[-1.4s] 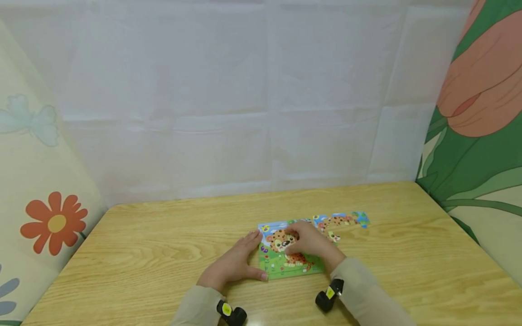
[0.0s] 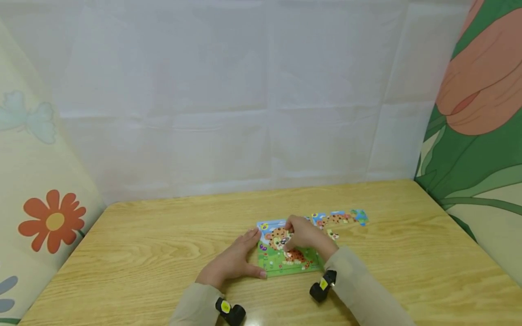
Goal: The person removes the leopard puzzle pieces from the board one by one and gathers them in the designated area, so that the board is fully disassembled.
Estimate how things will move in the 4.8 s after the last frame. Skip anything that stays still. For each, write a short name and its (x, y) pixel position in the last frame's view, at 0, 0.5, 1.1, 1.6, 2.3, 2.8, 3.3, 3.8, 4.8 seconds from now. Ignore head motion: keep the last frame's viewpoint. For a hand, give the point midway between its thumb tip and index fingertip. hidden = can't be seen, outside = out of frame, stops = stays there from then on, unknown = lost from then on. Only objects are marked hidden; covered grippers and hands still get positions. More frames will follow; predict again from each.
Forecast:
leopard face puzzle piece: (286, 242) (287, 240) (294, 233) (306, 231) (327, 230) (342, 232) (346, 233) (346, 233) hidden
right hand: (267, 238) (267, 234) (274, 227) (289, 222) (310, 221) (321, 222) (326, 227) (328, 228) (306, 219)

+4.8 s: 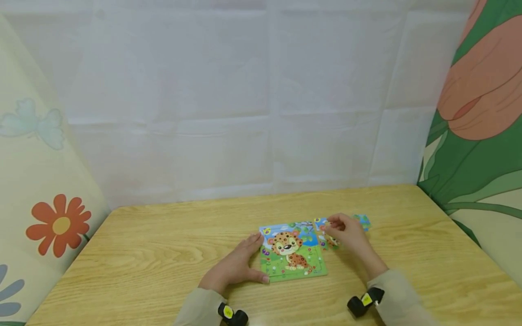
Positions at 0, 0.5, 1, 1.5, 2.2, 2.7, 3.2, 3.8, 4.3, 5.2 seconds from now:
blue pond puzzle piece: (310, 244) (310, 244) (310, 244) (310, 244) (307, 242) (307, 241) (309, 240) (318, 236) (337, 235) (367, 235)
right hand: (308, 223) (292, 231) (285, 240) (283, 245) (284, 245) (282, 245) (283, 235) (296, 226) (313, 223) (344, 225)

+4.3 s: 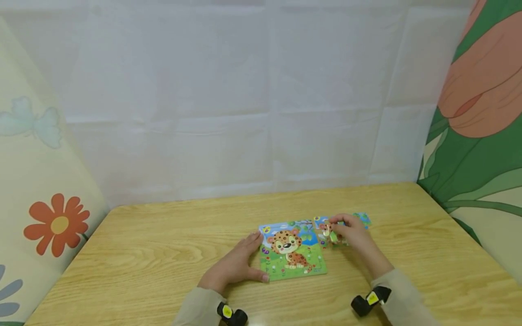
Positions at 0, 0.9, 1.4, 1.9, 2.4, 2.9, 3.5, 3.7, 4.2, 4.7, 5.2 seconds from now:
blue pond puzzle piece: (337, 234) (367, 233) (369, 235) stops
right hand: (313, 222) (343, 223) (347, 226) (349, 228) (349, 227) (348, 215) (333, 210) (325, 211) (302, 219) (280, 233) (262, 247)

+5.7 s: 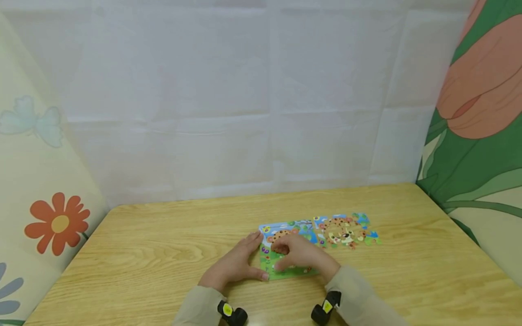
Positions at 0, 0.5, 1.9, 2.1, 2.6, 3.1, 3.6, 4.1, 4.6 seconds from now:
green grass corner puzzle piece: (275, 266) (275, 266) (275, 262) (277, 262) (283, 253) (303, 252) (327, 254) (334, 259) (334, 260)
right hand: (256, 255) (257, 260) (256, 256) (256, 251) (266, 241) (285, 239) (307, 242) (313, 247) (316, 249)

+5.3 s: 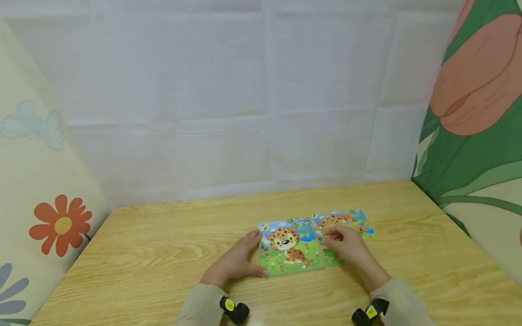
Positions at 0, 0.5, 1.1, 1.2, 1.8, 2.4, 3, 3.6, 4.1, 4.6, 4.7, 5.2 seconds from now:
leopard paws puzzle piece: (294, 260) (294, 260) (294, 260) (294, 260) (293, 258) (294, 255) (300, 247) (321, 244) (341, 244) (354, 248) stops
right hand: (306, 236) (280, 247) (276, 258) (276, 258) (277, 257) (278, 250) (285, 237) (306, 233) (324, 232) (337, 238) stops

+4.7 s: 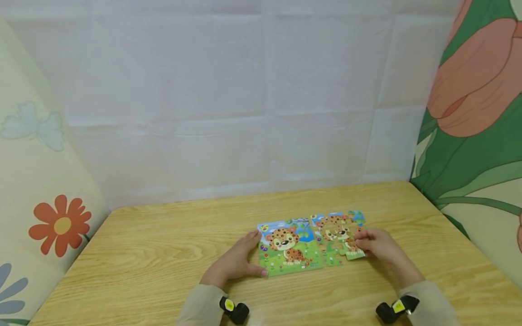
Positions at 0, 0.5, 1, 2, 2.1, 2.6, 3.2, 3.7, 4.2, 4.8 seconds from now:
right hand: (337, 239) (339, 241) (337, 244) (321, 225) (317, 226) (295, 236) (284, 248) stops

